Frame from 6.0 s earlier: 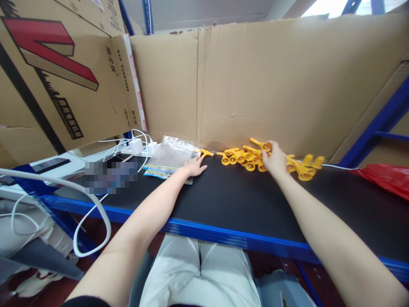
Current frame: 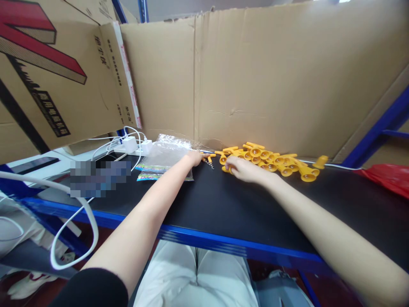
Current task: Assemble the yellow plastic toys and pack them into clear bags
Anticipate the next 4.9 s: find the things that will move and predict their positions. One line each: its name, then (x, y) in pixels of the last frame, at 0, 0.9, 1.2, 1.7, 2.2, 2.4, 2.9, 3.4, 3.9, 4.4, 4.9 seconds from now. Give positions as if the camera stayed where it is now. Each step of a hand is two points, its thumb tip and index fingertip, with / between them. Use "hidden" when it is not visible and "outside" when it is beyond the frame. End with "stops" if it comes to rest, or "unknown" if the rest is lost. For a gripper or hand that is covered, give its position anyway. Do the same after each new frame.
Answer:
yellow T-handle with metal spiral: (204, 159) (205, 156) (210, 143) (199, 153) (201, 161) (201, 162) (204, 162) (208, 163) stops
yellow bell-shaped corkscrew sleeve: (228, 169) (232, 169) (235, 169) (231, 160) (230, 163) stops
left hand: (200, 160)/(210, 154) (199, 155)/(204, 154) (205, 147)/(204, 143) (195, 159)/(195, 155) (197, 164)/(197, 161) (198, 165)/(197, 162) (199, 165)/(200, 162) (204, 166)/(204, 163) stops
right hand: (234, 168)/(228, 171) (231, 174)/(230, 167) (237, 175)/(238, 170) (234, 163)/(235, 155) (233, 168)/(230, 159) (232, 168)/(229, 159) (233, 166)/(232, 158) (229, 167)/(227, 160) (229, 162)/(229, 168) (231, 168)/(230, 161) (234, 154)/(230, 172)

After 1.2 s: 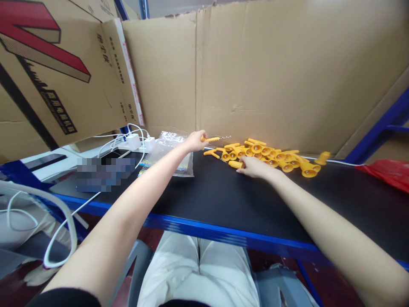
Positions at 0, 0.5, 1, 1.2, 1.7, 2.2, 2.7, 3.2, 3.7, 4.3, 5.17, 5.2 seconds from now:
yellow T-handle with metal spiral: (212, 139) (201, 150) (203, 157) (204, 158) (206, 158) (210, 159) stops
yellow bell-shaped corkscrew sleeve: (236, 165) (233, 156) (231, 159) (230, 159) (233, 158) (229, 159) stops
left hand: (207, 143)/(206, 139) (197, 155)/(197, 151) (199, 160)/(199, 157) (200, 161)/(200, 158) (201, 161)/(202, 158) (206, 162)/(206, 159) stops
right hand: (238, 170)/(240, 166) (236, 159)/(236, 151) (234, 164)/(232, 155) (234, 164)/(231, 155) (235, 162)/(234, 154) (231, 163)/(228, 156) (231, 158)/(231, 164) (232, 164)/(231, 157) (236, 150)/(232, 168) (232, 156)/(234, 166) stops

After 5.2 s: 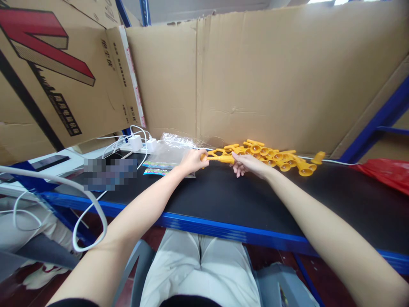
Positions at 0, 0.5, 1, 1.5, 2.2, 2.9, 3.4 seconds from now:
yellow T-handle with metal spiral: (212, 158) (211, 158) (211, 159) (211, 158) (212, 157) (263, 127) (258, 144)
yellow bell-shaped corkscrew sleeve: (228, 159) (228, 158) (227, 160) (227, 159) (228, 157) (275, 136) (265, 149)
left hand: (207, 162)/(207, 157) (207, 161)/(208, 156) (207, 163)/(208, 157) (207, 162)/(208, 156) (209, 160)/(210, 155) (205, 158)/(207, 146) (206, 159)/(209, 149)
right hand: (231, 154)/(232, 166) (231, 161)/(230, 160) (231, 157)/(233, 167) (231, 164)/(230, 157) (232, 154)/(229, 156) (267, 139)/(277, 135) (261, 153)/(267, 139)

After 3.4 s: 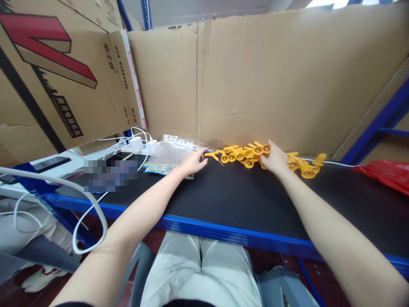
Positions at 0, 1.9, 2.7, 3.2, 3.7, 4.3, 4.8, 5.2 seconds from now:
yellow T-handle with metal spiral: (213, 156) (216, 162) (214, 163) (215, 166) (211, 167) (212, 167) (211, 164) (209, 164)
yellow bell-shaped corkscrew sleeve: (320, 160) hidden hidden (335, 182) (251, 169) (245, 168) (239, 164) (236, 166)
left hand: (206, 160)/(210, 151) (215, 164)/(217, 166) (210, 165)/(213, 164) (210, 165)/(215, 165) (204, 166)/(208, 167) (207, 169)/(209, 166) (206, 168)/(207, 165) (204, 168)/(205, 164)

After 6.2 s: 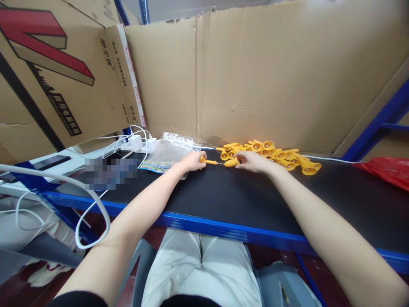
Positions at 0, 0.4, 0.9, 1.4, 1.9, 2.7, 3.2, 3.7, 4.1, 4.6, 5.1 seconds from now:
right hand: (238, 167)/(234, 159) (236, 165)/(232, 157) (232, 164)/(229, 160) (231, 159)/(230, 157) (233, 150)/(235, 165) (232, 153)/(233, 164) (231, 163)/(231, 157) (232, 152)/(233, 165) (232, 163)/(228, 156) (232, 154)/(229, 165) (231, 158)/(227, 161)

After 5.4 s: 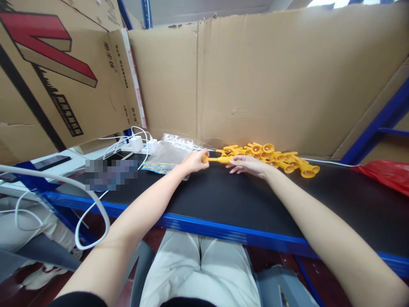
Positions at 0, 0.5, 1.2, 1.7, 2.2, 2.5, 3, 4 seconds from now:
yellow T-handle with metal spiral: (212, 159) (211, 159) (266, 126) (258, 143) (257, 141) (257, 141) (257, 141) hidden
yellow bell-shaped corkscrew sleeve: (227, 159) (227, 159) (277, 135) (266, 150) hidden hidden hidden hidden
clear plastic bag: (172, 153) (172, 153) (172, 153) (172, 153) (172, 153) (172, 153) (175, 153) (203, 151)
pile of yellow corkscrews: (269, 159) (269, 159) (269, 159) (269, 159) (269, 159) (269, 159) (269, 157) (279, 158)
left hand: (207, 164)/(208, 157) (207, 163)/(208, 157) (206, 160)/(209, 149) (205, 161)/(209, 151) (202, 163)/(202, 154) (202, 165)/(202, 162) (195, 166)/(200, 152) (206, 167)/(225, 157)
right hand: (230, 162)/(227, 162) (230, 163)/(229, 161) (269, 138)/(279, 132) (265, 153)/(266, 148) (253, 149)/(254, 141) (232, 161)/(228, 151) (228, 162)/(223, 155) (231, 162)/(231, 158)

